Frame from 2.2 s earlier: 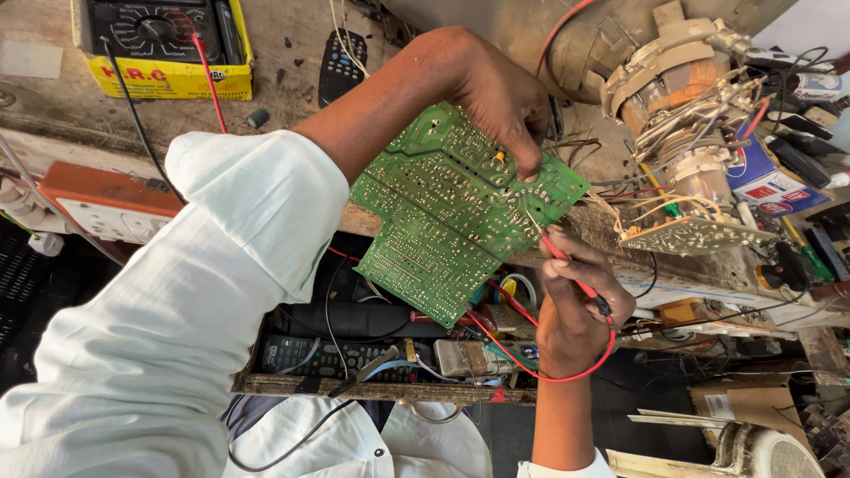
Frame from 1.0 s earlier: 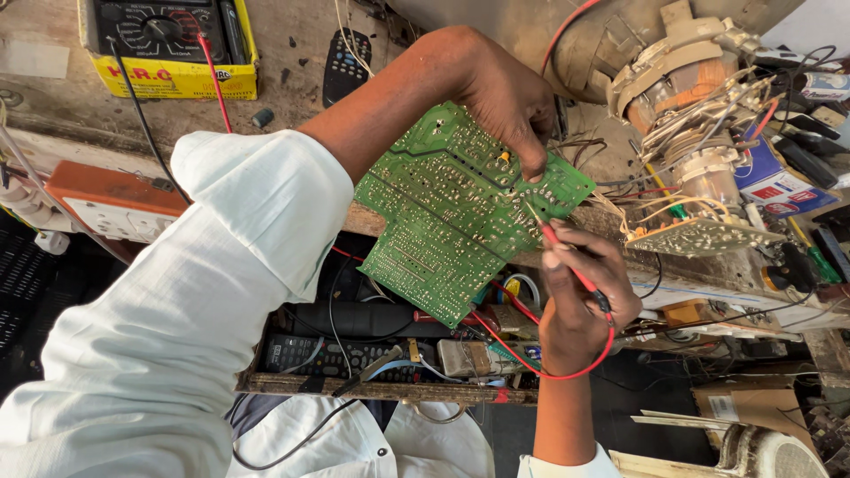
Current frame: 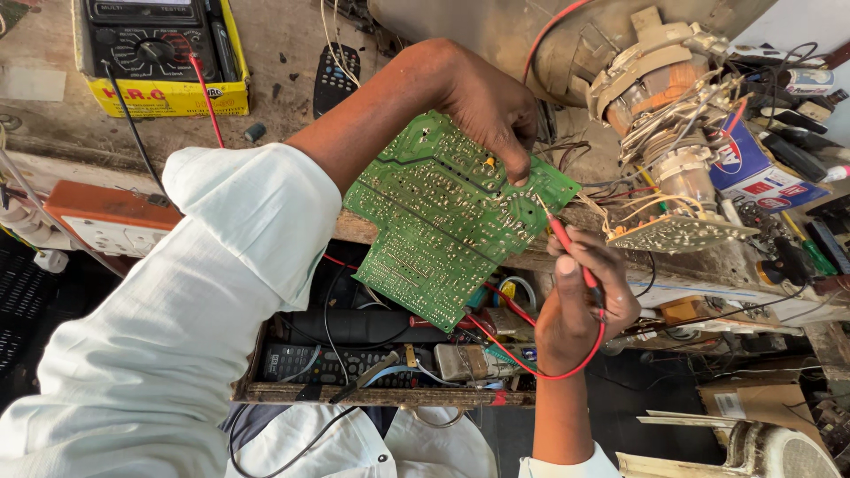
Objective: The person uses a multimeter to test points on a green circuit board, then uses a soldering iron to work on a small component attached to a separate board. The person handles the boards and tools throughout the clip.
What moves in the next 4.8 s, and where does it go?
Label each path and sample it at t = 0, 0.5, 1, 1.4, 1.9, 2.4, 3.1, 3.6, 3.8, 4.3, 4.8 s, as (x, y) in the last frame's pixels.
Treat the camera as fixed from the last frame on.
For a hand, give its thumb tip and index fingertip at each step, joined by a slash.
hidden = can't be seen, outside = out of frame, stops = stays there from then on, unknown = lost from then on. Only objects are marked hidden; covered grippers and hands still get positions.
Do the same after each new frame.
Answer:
red multimeter probe: (572, 252) (551, 252) (559, 260) (561, 273) (557, 269) (569, 258) (570, 260) (562, 259) (565, 262) (560, 263) (547, 261)
right hand: (564, 262)/(574, 251) (535, 261)/(546, 256) (551, 276)/(559, 271) (559, 289)/(572, 280) (551, 283)/(565, 275) (562, 273)/(576, 267) (564, 277)/(573, 271) (553, 271)/(557, 271) (554, 272)/(559, 270) (549, 272)/(555, 269) (531, 269)/(535, 267)

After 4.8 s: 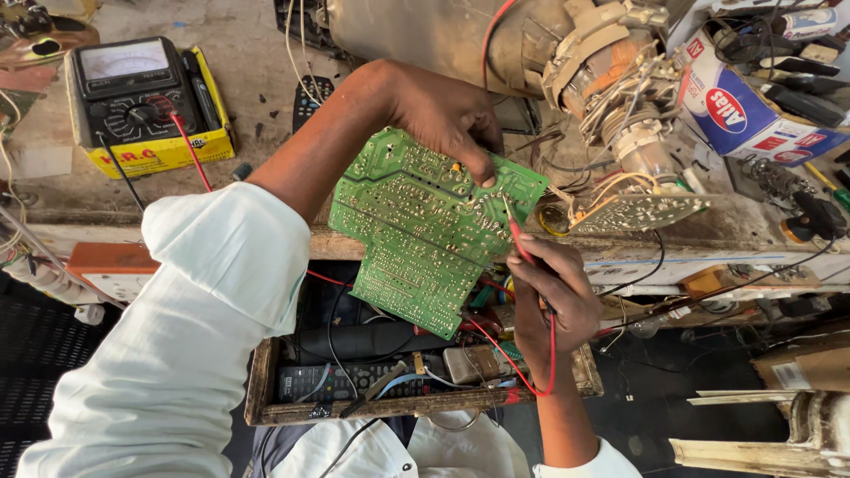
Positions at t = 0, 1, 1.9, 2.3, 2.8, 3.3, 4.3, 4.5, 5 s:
red multimeter probe: (523, 250) (517, 253) (514, 258) (518, 254) (519, 260) (521, 255) (498, 268) (489, 254) (522, 310)
right hand: (510, 260)/(511, 258) (505, 265)/(498, 260) (504, 278)/(493, 271) (505, 280)/(497, 270) (511, 283)/(495, 276) (509, 273)/(498, 265) (487, 295)/(479, 286) (479, 284)/(470, 276) (518, 313)/(506, 299)

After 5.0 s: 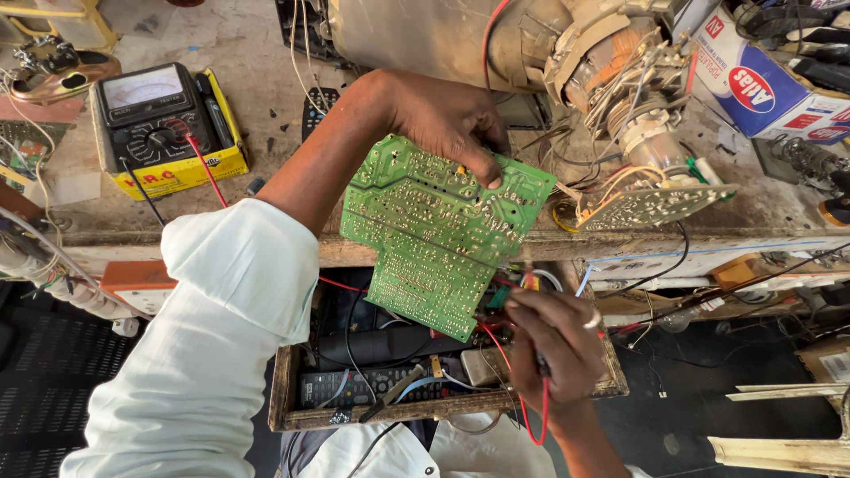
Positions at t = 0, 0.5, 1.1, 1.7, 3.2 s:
left hand: (492, 187)/(494, 168) (496, 209)/(507, 188) (509, 199)/(518, 162) (505, 200)/(532, 186) (495, 211)/(515, 179)
right hand: (530, 309)/(516, 295) (533, 263)/(544, 227) (513, 242)/(518, 230) (511, 239)/(530, 207) outside/(846, 203)

